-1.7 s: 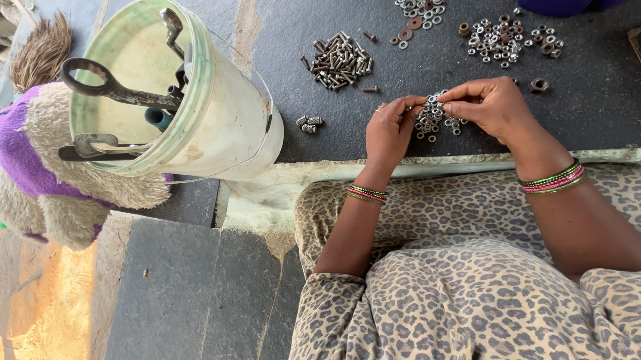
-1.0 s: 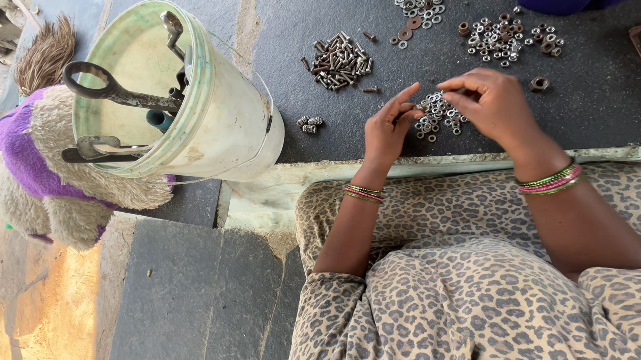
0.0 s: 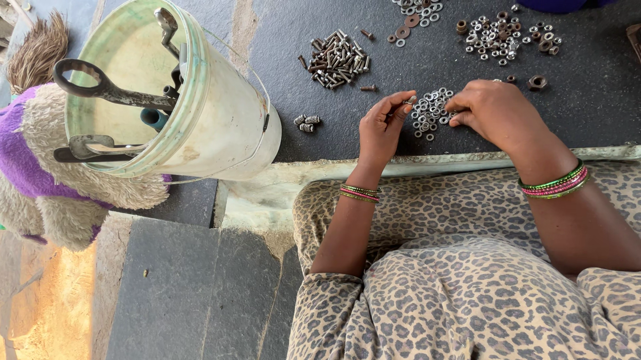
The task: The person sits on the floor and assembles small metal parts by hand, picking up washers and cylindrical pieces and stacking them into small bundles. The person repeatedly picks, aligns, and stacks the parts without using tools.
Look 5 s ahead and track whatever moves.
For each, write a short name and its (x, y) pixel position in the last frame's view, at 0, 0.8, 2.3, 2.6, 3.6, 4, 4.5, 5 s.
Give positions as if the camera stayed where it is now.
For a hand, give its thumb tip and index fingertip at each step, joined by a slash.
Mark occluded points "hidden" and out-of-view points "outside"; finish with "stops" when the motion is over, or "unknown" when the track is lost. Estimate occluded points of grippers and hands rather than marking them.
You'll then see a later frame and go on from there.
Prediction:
bolt with stacked washers: (411, 101) (413, 106) (423, 110) (421, 109) (416, 106) (410, 101) (418, 105) (417, 106)
left hand: (410, 107)/(413, 93) (417, 112)/(418, 99) (422, 117)/(422, 104) (421, 116)/(422, 101) (413, 113)/(416, 95) (410, 108)/(410, 90) (417, 113)/(418, 93) (417, 113)/(418, 95)
right hand: (449, 123)/(449, 108) (448, 117)/(450, 108) (431, 101)/(429, 101) (432, 104)/(429, 100) (431, 101)/(431, 83) (426, 135)/(426, 126) (431, 95)/(430, 88) (426, 107)/(428, 99)

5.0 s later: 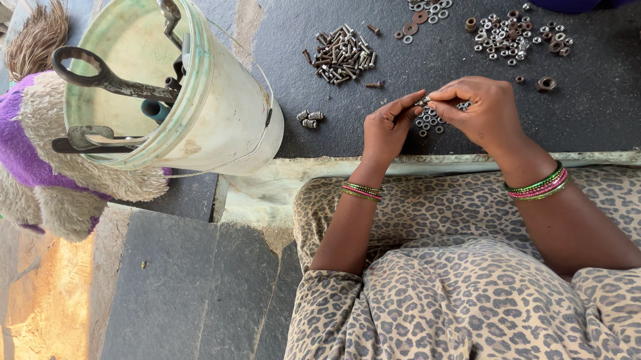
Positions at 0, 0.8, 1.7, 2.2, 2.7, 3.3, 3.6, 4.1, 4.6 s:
left hand: (422, 109)/(424, 91) (422, 115)/(428, 93) (424, 114)/(425, 95) (422, 119)/(425, 97) (417, 120)/(425, 92) (430, 119)/(430, 96) (431, 121)/(429, 101) (424, 119)/(421, 106) (425, 120)/(422, 107)
right hand: (432, 103)/(433, 95) (441, 105)/(443, 87) (439, 109)/(433, 96) (434, 104)/(436, 97) (418, 117)/(427, 107) (506, 81)/(513, 75) (482, 84)/(489, 82) (429, 120)/(427, 110) (431, 105)/(443, 108)

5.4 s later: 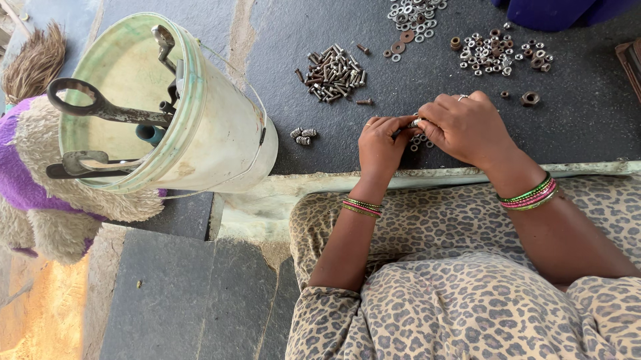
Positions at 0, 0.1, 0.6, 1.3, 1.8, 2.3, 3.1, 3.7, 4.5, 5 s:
bolt with stacked washers: (415, 123) (415, 123) (345, 127) stops
bolt with stacked washers: hidden hidden hidden hidden (404, 114) (405, 116) (413, 117) (408, 113) (416, 117) (418, 116)
left hand: (412, 130)/(413, 119) (413, 130)/(413, 120) (350, 130)/(340, 120) (355, 90)/(338, 76) (412, 117)/(411, 94) (410, 116)/(411, 99) (405, 123)/(416, 112) (412, 122)/(409, 97) (416, 124)/(417, 109) (415, 125)/(415, 111)
right hand: (420, 125)/(427, 117) (418, 121)/(426, 117) (414, 138)/(415, 109) (432, 141)/(432, 98) (429, 119)/(434, 106) (424, 124)/(426, 113) (422, 122)/(424, 115) (434, 110)/(432, 102) (430, 106)/(431, 102) (425, 102)/(423, 99)

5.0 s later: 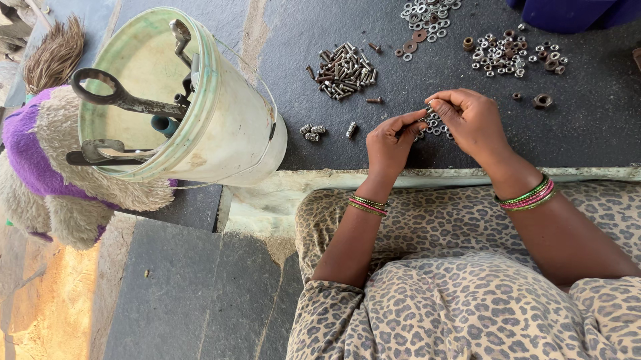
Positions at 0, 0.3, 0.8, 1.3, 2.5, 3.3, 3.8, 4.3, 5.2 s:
bolt with stacked washers: (425, 116) (422, 114) (422, 114) (425, 115) (422, 112) (419, 115) (422, 114) (408, 108) (421, 117)
left hand: (422, 125)/(422, 111) (420, 123)/(418, 110) (418, 123)/(416, 112) (415, 124)/(418, 113) (415, 123)/(414, 112) (410, 123)/(412, 114) (418, 125)/(420, 103) (412, 117)/(408, 97) (427, 124)/(423, 108)
right hand: (433, 102)/(431, 99) (433, 105)/(430, 98) (431, 109)/(428, 101) (435, 113)/(432, 105) (427, 111)/(425, 103) (426, 118)/(423, 106) (419, 127)/(420, 108) (427, 134)/(426, 133) (427, 111)/(428, 103)

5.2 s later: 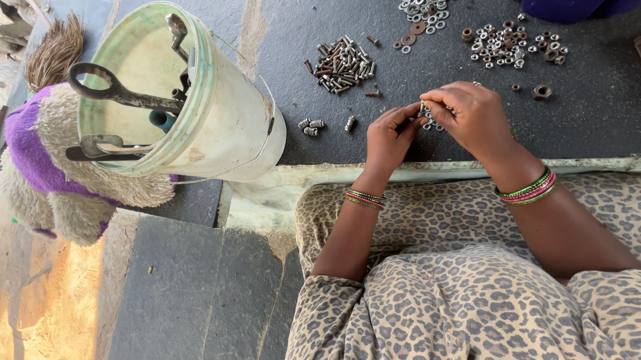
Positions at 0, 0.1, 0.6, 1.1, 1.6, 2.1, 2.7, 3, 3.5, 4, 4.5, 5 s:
right hand: (426, 105)/(427, 97) (426, 105)/(427, 98) (434, 117)/(435, 94) (442, 128)/(444, 106) (448, 108)/(451, 101) (441, 107)/(441, 99) (437, 114)/(435, 103) (437, 113)/(435, 103) (438, 103)/(435, 98) (433, 101)/(434, 97) (427, 108)/(430, 102) (518, 70)/(540, 63)

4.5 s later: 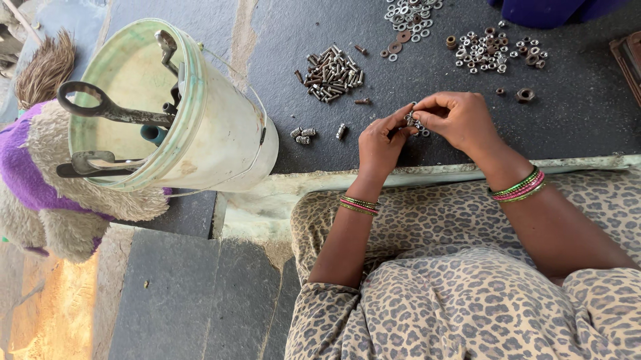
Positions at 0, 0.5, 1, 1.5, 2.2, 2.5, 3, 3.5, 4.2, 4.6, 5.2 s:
small steel nut: hidden hidden (490, 73) (433, 106) (421, 120) (422, 117) (423, 112) (418, 114) stops
right hand: (414, 115)/(416, 109) (501, 76)/(522, 68) (496, 76)/(510, 74) (434, 111)/(433, 102) (415, 127)/(429, 115) (412, 123)/(430, 117) (426, 104)/(430, 118) (422, 118)/(420, 108) (421, 119)/(423, 112) (418, 120)/(424, 112) (414, 118)/(426, 114)

